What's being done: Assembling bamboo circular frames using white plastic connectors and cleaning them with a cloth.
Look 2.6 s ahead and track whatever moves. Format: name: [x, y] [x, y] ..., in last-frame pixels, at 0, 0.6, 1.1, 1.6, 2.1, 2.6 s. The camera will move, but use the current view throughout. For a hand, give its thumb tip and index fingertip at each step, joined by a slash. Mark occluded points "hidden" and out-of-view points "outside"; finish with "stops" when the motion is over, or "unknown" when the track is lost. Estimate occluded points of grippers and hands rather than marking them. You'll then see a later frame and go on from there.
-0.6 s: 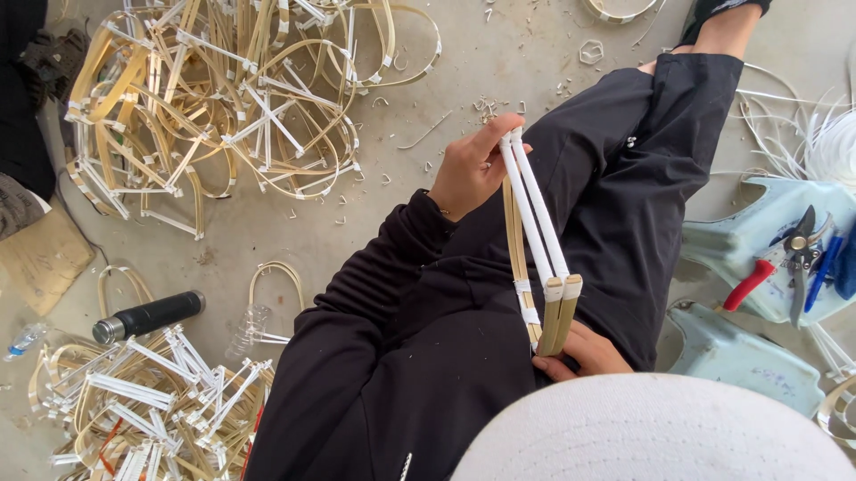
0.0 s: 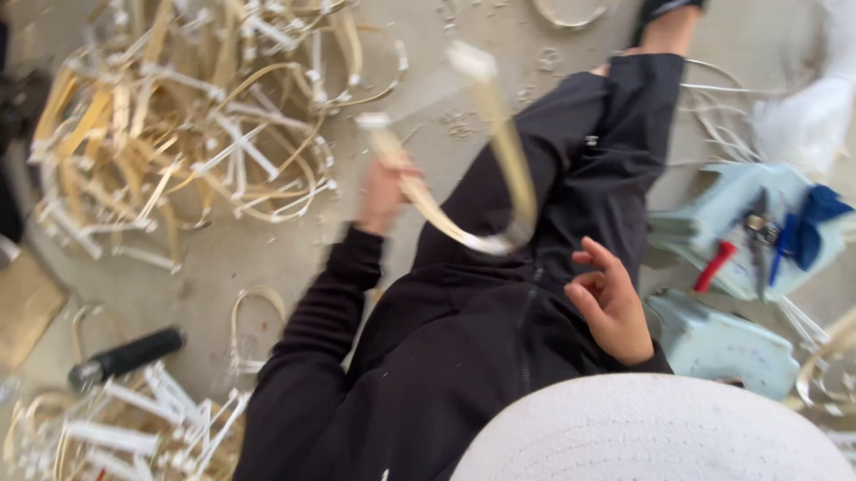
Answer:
D-shaped bamboo frame with white connectors: hidden hidden outside outside [742, 166] [686, 215]
left hand: [396, 166]/[402, 161] [508, 166]/[483, 119] [558, 166]/[560, 121] [573, 160]/[575, 115] [635, 186]/[643, 169] [595, 198]/[598, 188]
right hand: [573, 291]/[585, 246] [667, 251]/[676, 233] outside outside [843, 270]/[812, 258] [723, 277]/[708, 257]

